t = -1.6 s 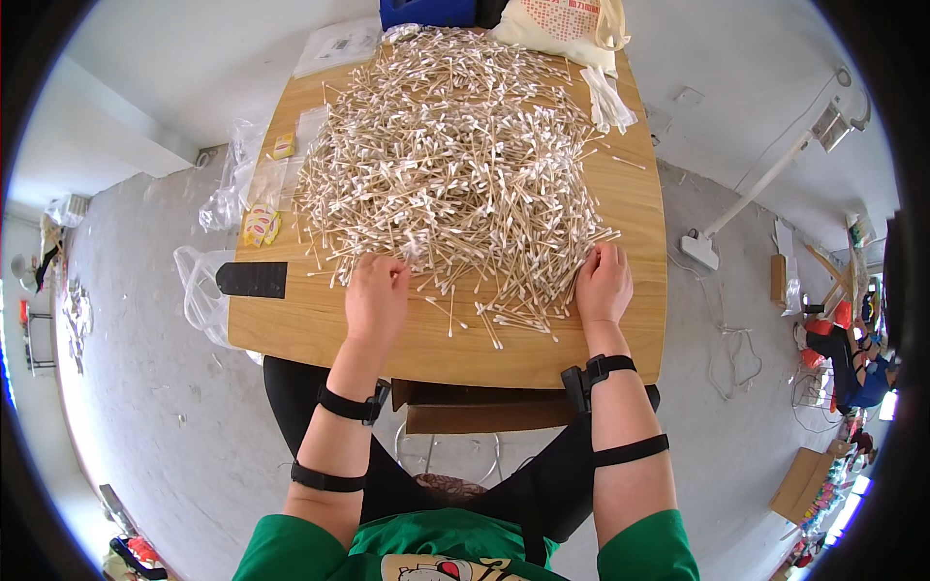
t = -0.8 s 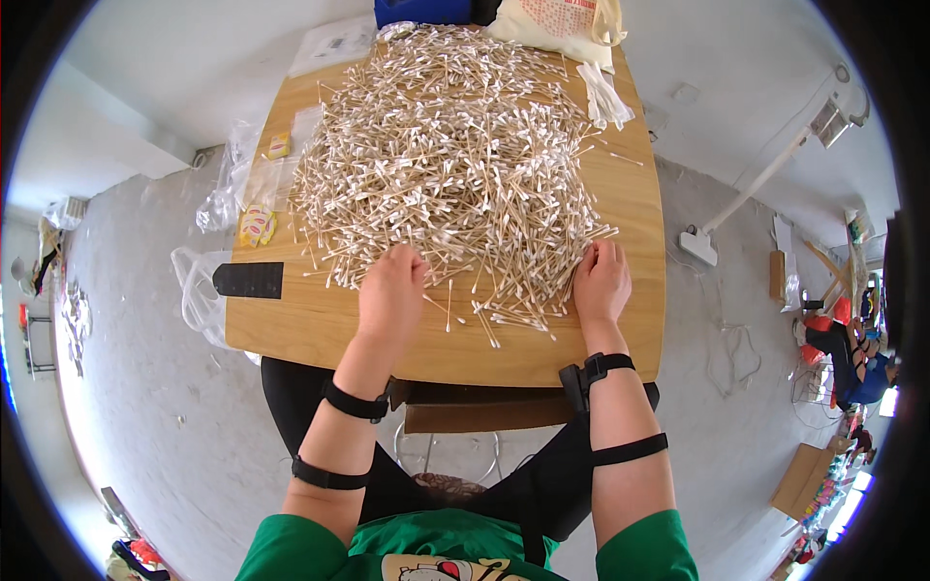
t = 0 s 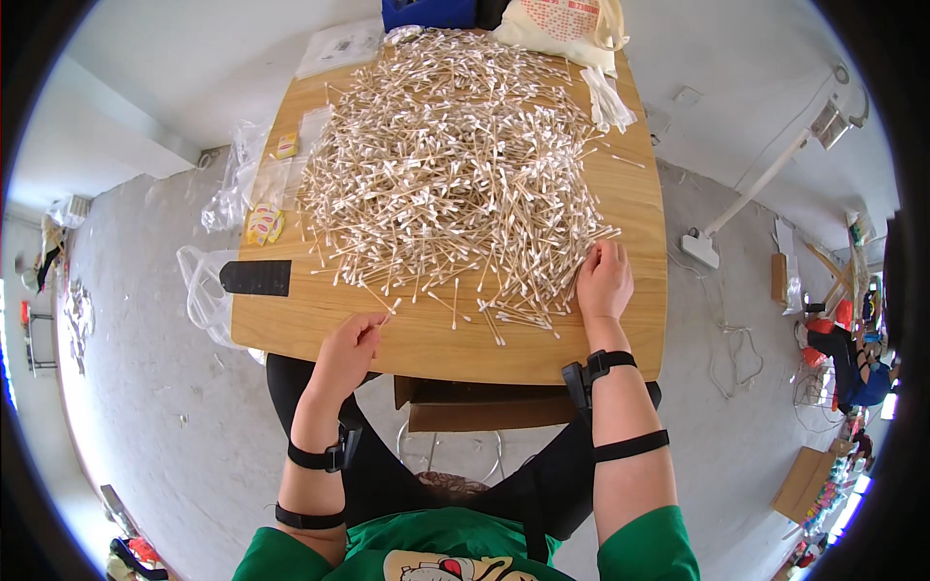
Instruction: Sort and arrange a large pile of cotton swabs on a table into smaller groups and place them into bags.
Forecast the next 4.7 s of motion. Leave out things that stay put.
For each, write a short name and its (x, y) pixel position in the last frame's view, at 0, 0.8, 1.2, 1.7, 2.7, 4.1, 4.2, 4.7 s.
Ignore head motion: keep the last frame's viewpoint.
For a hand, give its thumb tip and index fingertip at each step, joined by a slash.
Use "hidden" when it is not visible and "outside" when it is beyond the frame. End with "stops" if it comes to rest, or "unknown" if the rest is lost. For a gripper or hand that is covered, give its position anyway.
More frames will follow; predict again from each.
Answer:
left hand: (380, 332)/(388, 318) (476, 339)/(486, 328) (518, 330)/(540, 303) (484, 253)/(494, 239) (490, 255)/(487, 253) (423, 287)/(431, 276) (452, 294)/(461, 280) (532, 343)/(544, 308)

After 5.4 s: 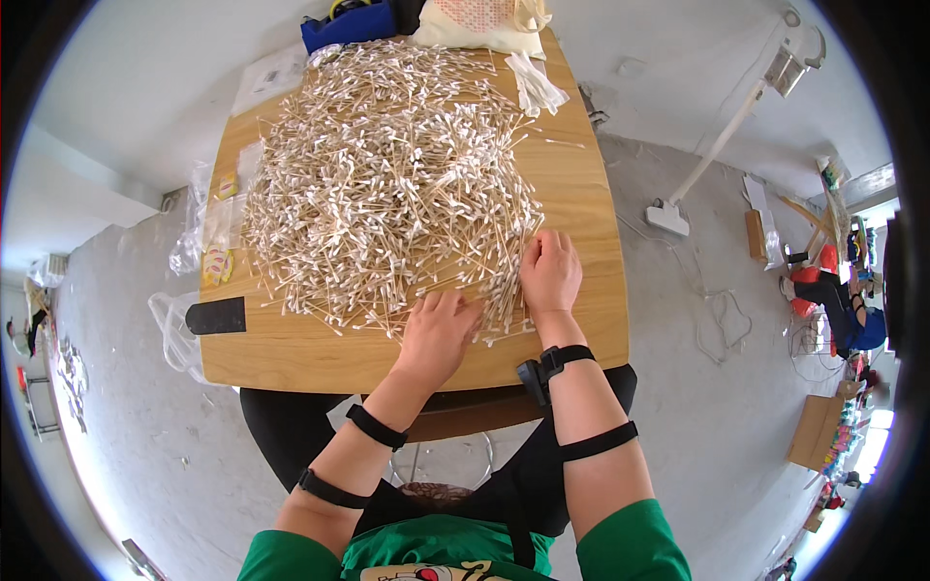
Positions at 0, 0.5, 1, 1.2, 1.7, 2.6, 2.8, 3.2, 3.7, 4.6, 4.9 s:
left hand: (465, 321)/(471, 307) (472, 329)/(476, 309) (479, 339)/(480, 317) (457, 329)/(455, 316) (485, 341)/(489, 312) (480, 293)/(480, 266) (473, 299)/(468, 286) (459, 285)/(455, 274) (433, 297)/(433, 292) (416, 277)/(411, 278) (397, 309)/(390, 291)

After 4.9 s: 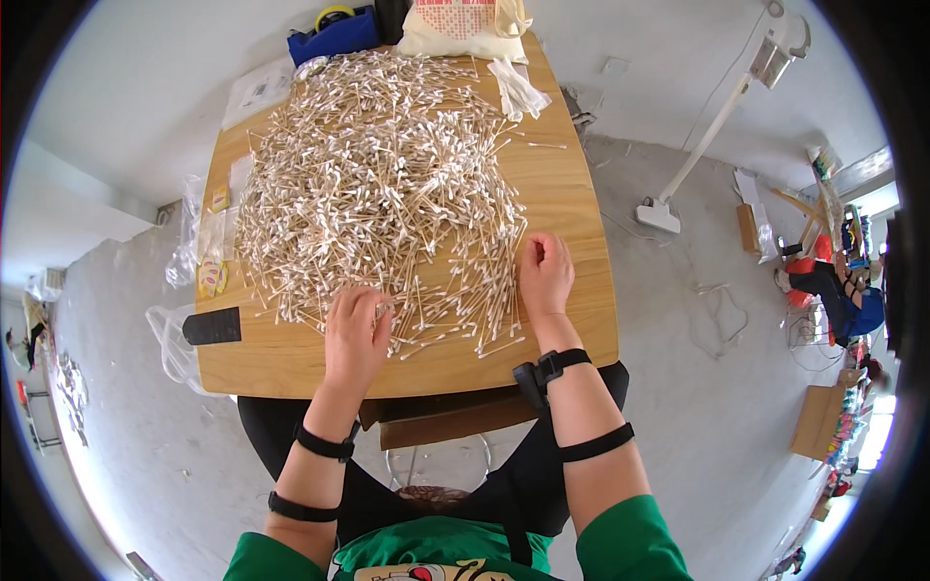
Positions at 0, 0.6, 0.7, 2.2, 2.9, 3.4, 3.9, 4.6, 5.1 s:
pile of cotton swabs: (379, 196) (372, 198) (373, 194) (367, 179) (368, 186) (368, 186) (373, 188) (368, 186) (366, 185)
left hand: (386, 315)/(378, 297) (397, 354)/(343, 294) (409, 338)/(352, 282) (406, 294)/(415, 270) (364, 186)/(357, 183) (386, 228)/(394, 220) (321, 171)/(324, 163) (313, 187)/(315, 183) (308, 223)/(297, 191)
right hand: (532, 243)/(533, 241) (477, 336)/(503, 266) (460, 318)/(485, 249) (484, 238)/(490, 246) stops

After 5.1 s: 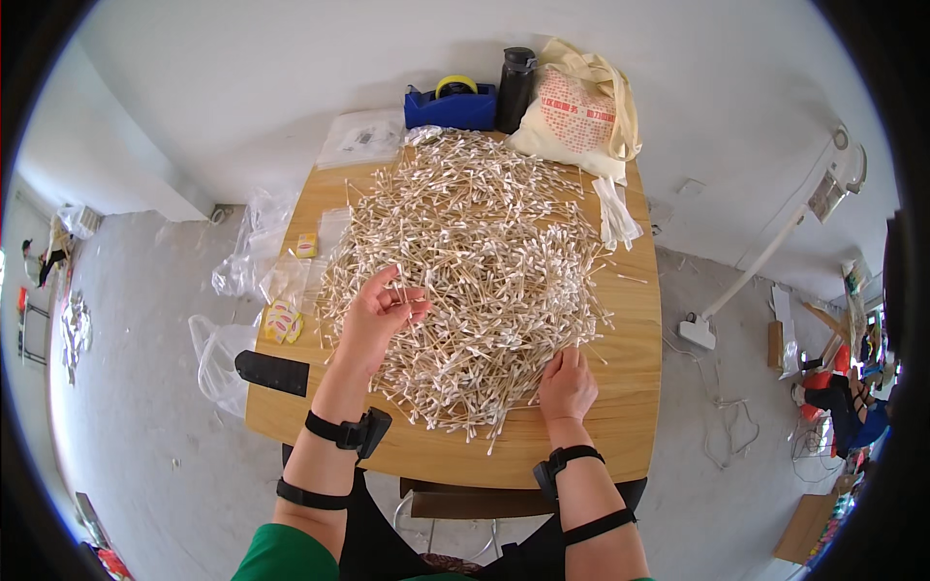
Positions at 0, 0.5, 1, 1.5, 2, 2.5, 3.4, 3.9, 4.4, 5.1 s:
left hand: (408, 308)/(401, 271) (371, 252)/(347, 230) (443, 262)/(424, 231) (493, 339)/(511, 312) (451, 354)/(462, 345) (368, 302)/(373, 298) (410, 388)/(420, 394) (460, 505)/(452, 504) (397, 327)/(370, 288) (519, 332)/(535, 306)

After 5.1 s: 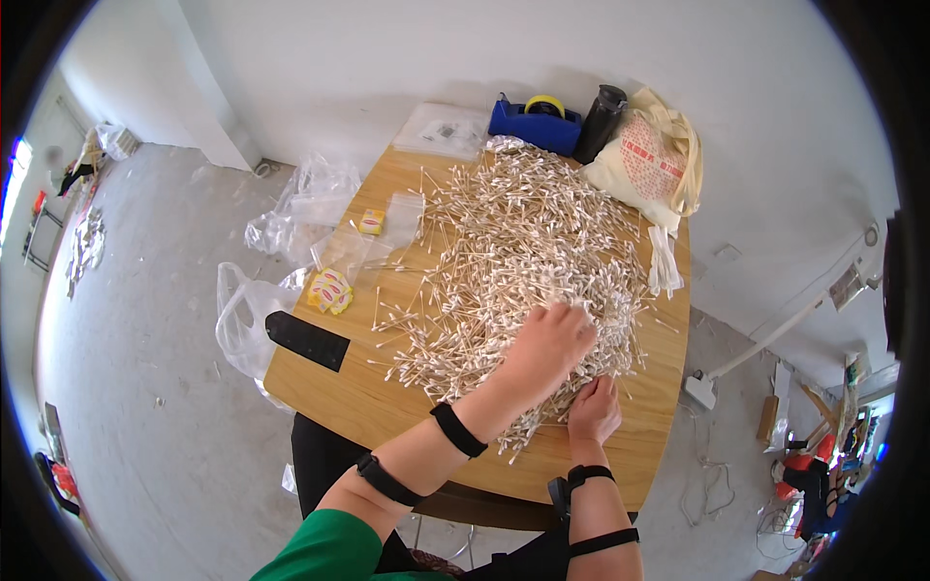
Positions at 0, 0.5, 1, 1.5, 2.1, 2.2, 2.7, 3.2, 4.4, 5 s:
single cotton swab: hidden hidden hidden hidden hidden hidden hidden hidden (486, 228) (473, 510)
left hand: (567, 351)/(587, 330) (546, 430)/(553, 420) (459, 361)/(466, 356) (449, 310)/(453, 294) (469, 302)/(469, 294) (506, 330)/(505, 317) (539, 360)/(542, 313) (541, 341)/(545, 304) (484, 235)/(483, 232) (460, 500)/(457, 495)

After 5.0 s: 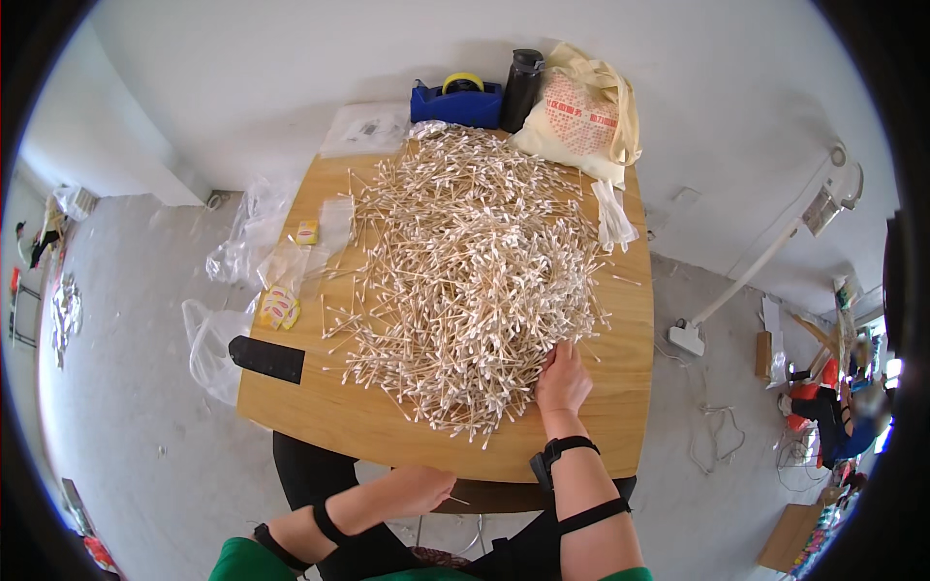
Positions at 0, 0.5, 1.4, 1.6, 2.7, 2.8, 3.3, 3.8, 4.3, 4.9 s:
left hand: (442, 492)/(439, 487) (450, 504)/(438, 501) (449, 303)/(451, 298) (453, 302)/(454, 295) (444, 506)/(440, 503) (447, 501)/(440, 498) (501, 338)/(480, 335) (476, 343)/(466, 344) (439, 331)/(437, 323) (486, 347)/(486, 341)

